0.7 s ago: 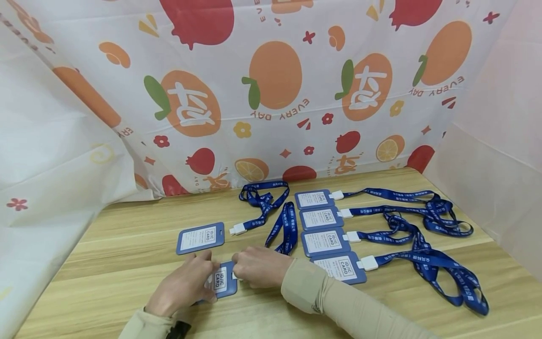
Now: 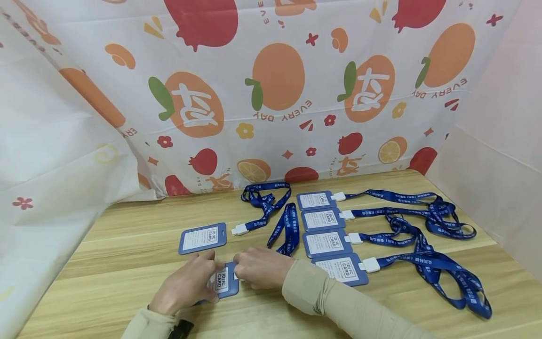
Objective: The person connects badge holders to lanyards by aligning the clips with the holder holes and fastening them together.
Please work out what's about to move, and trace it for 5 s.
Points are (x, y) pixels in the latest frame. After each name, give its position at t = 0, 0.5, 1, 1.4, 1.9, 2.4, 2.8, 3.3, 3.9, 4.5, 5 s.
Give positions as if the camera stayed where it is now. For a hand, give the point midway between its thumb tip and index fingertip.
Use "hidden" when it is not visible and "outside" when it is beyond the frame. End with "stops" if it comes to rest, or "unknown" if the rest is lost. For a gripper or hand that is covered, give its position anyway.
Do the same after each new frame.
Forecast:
blue lanyard with white clip: (289, 235) (289, 235) (289, 235) (289, 235) (288, 235) (288, 235) (288, 235) (289, 235) (290, 234) (289, 235) (288, 221)
left hand: (206, 291) (206, 290) (207, 290) (207, 290) (207, 288) (207, 288) (205, 287) (206, 286) (206, 285) (208, 284) (211, 257)
right hand: (228, 280) (227, 280) (227, 280) (227, 280) (226, 280) (226, 280) (228, 281) (227, 280) (225, 281) (223, 279) (222, 268)

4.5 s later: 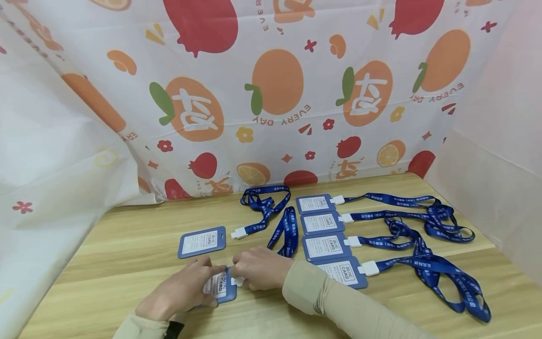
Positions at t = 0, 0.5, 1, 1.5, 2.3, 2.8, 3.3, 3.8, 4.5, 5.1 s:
blue lanyard with white clip: (288, 238) (286, 223) stops
left hand: (207, 288) (211, 260) (207, 249) (202, 244) (197, 243) (197, 246) (200, 248) stops
right hand: (222, 282) (222, 271) (229, 249) (226, 238) (225, 230) (225, 234) (223, 237) stops

